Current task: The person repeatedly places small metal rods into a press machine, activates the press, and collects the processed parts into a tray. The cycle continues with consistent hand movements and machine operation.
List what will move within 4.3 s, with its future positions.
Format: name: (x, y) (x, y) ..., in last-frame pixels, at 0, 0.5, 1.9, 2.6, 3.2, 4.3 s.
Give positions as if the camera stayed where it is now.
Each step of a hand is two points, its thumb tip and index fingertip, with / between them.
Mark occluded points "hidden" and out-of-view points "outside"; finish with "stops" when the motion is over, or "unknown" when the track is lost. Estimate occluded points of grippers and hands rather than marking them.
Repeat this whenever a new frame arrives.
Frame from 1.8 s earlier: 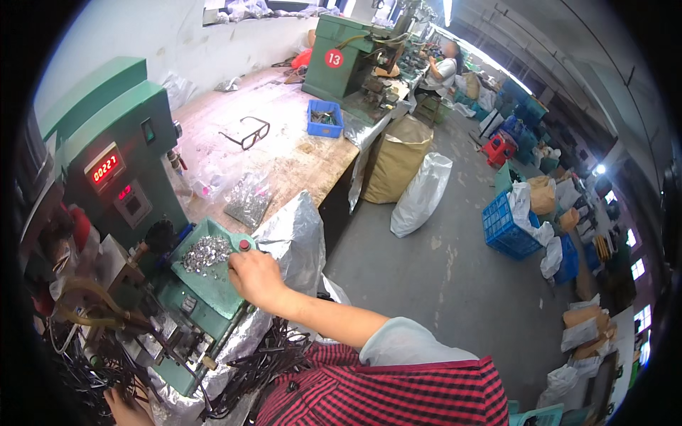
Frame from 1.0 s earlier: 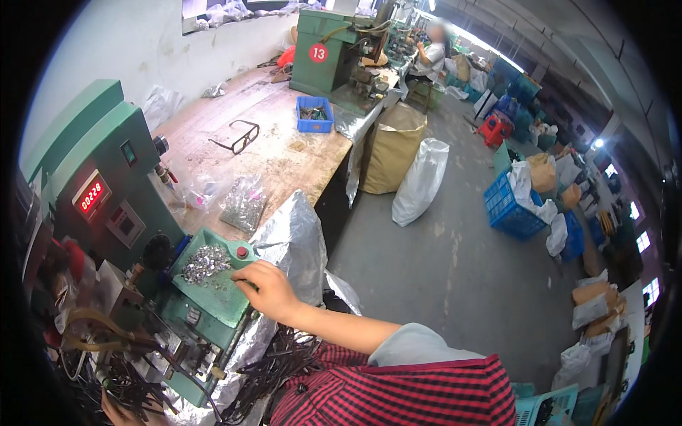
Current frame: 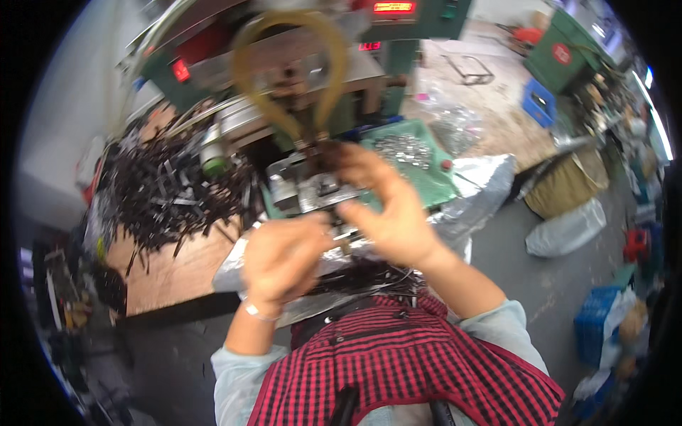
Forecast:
dark eyeglass temple arm: hidden hidden (217, 208) (310, 234) (352, 248) (368, 231)
left hand: (319, 237)/(317, 230) (353, 228)/(351, 224) (208, 202)/(206, 207) (321, 238)/(306, 231) (353, 227)/(352, 218) (254, 196)/(250, 191)
right hand: (344, 199)/(349, 140) (419, 189)/(420, 182) (443, 192)/(441, 184) (341, 206)/(348, 142) (411, 176)/(416, 171) (430, 182)/(428, 174)

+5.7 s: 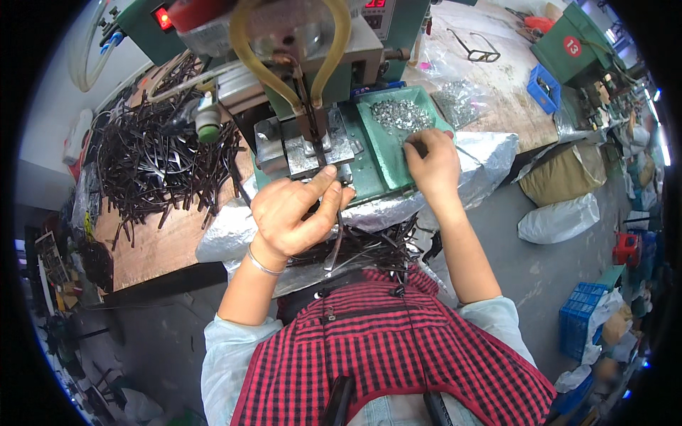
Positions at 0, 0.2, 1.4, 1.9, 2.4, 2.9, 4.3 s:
dark eyeglass temple arm: hidden hidden (218, 167) (190, 204) (339, 201) (335, 197) (335, 197)
left hand: (343, 192)/(339, 187) (307, 223)/(302, 211) (204, 160)/(206, 159) (203, 188)/(203, 183) (343, 199)/(343, 197) (318, 245)/(334, 236) (206, 176)/(210, 176)
right hand: (410, 145)/(413, 140) (404, 142)/(408, 139) (398, 148)/(393, 136) (324, 142)/(341, 96) (423, 149)/(413, 130) (405, 145)/(410, 142) (337, 137)/(348, 108)

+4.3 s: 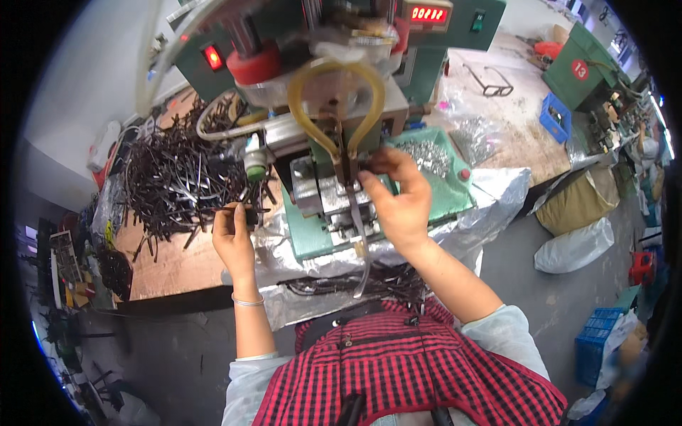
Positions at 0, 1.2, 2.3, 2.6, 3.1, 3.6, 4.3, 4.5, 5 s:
dark eyeglass temple arm: (237, 210) (356, 239) (361, 240) (361, 240) (361, 240) hidden hidden hidden hidden
dark eyeglass temple arm: hidden hidden hidden (241, 188) (234, 227) (365, 238) stops
left hand: (237, 205)/(240, 206) (360, 233)/(363, 229) (231, 181)/(219, 178) (229, 177)/(228, 176) (254, 208)/(251, 203) (371, 226)/(369, 223) (242, 224)/(239, 222) (222, 210)/(219, 208) (251, 205)/(248, 192)
right hand: (362, 177)/(373, 150) (421, 190)/(425, 185) (429, 188)/(430, 177) (421, 198)/(418, 189) (352, 183)/(366, 143) (453, 172)/(459, 139) (428, 177)/(428, 172) (440, 180)/(439, 173) (460, 200)/(460, 192)

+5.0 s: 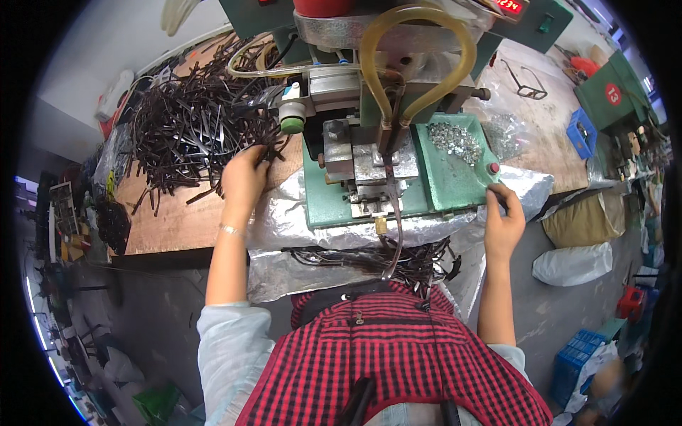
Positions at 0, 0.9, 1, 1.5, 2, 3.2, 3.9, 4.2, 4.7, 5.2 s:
dark eyeglass temple arm: (264, 155) (372, 183) (399, 209) (402, 215) (396, 213) (396, 213) hidden hidden hidden hidden
dark eyeglass temple arm: hidden hidden hidden hidden (259, 152) (261, 156) (397, 219) stops
left hand: (265, 163)/(264, 149) (374, 211)/(366, 204) (400, 215)/(395, 209) (398, 202)/(400, 201) (264, 160)/(259, 151) (271, 154)/(272, 153) (401, 219)/(397, 215) (396, 211)/(395, 209) (194, 176)/(190, 163) (207, 161)/(203, 158)
right hand: (486, 192)/(487, 185) (410, 174)/(414, 125) (434, 160)/(427, 128) (462, 175)/(464, 167) (461, 168)/(463, 164) (398, 143)/(414, 117) (491, 144)/(503, 122) (460, 170)/(464, 158) (463, 174)/(465, 168) (455, 162)/(461, 161)

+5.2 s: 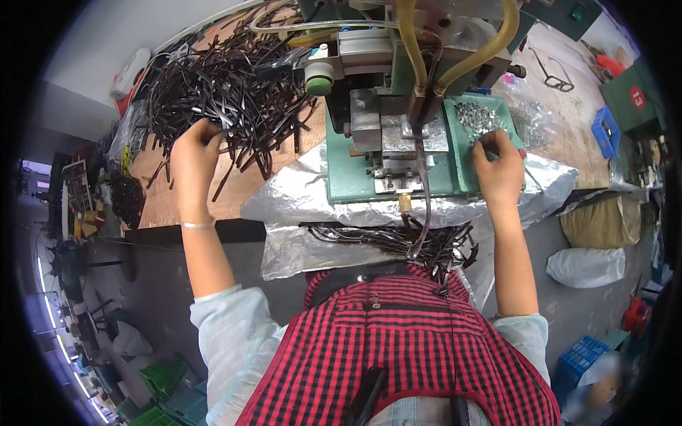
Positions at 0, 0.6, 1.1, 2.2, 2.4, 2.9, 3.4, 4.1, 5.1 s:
dark eyeglass temple arm: hidden (281, 136) (240, 137) (420, 183) (421, 195) (421, 195) (421, 195) (421, 195) hidden
dark eyeglass temple arm: hidden hidden hidden hidden hidden hidden hidden (242, 149) (407, 185)
left hand: (219, 140)/(215, 137) (281, 141)/(279, 135) (250, 122)/(248, 118) (396, 191)/(398, 176) (214, 162)/(205, 151) (217, 167)/(213, 169) (257, 126)/(263, 124) (260, 121)/(261, 113) (406, 202)/(414, 191)
right hand: (478, 144)/(484, 143) (461, 134)/(462, 122) (412, 134)/(436, 86) (464, 149)/(471, 147) (465, 146)/(471, 144) (466, 137)/(469, 132) (504, 173)/(506, 166) (414, 123)/(438, 88) (477, 153)/(482, 151)

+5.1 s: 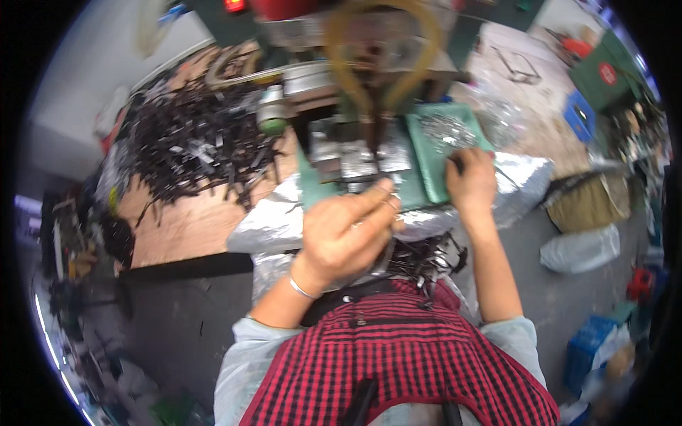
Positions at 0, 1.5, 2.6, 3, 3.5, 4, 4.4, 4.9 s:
dark eyeglass temple arm: hidden (255, 166) (391, 211) (394, 210) (394, 210) (394, 210) (394, 210) hidden
dark eyeglass temple arm: hidden hidden hidden hidden hidden (261, 150) (255, 159) (388, 209)
left hand: (381, 219)/(386, 207) (247, 176)/(250, 172) (388, 202)/(396, 197) (284, 194)/(274, 186) (263, 144)/(251, 144) (254, 148)/(253, 149) (257, 154)/(261, 155) (394, 201)/(397, 196)
right hand: (451, 163)/(456, 160) (394, 135)/(402, 112) (460, 171)/(463, 162) (460, 168)/(464, 163) (454, 158)/(454, 150) (472, 181)/(470, 172) (389, 142)/(402, 118) (443, 140)/(453, 101)

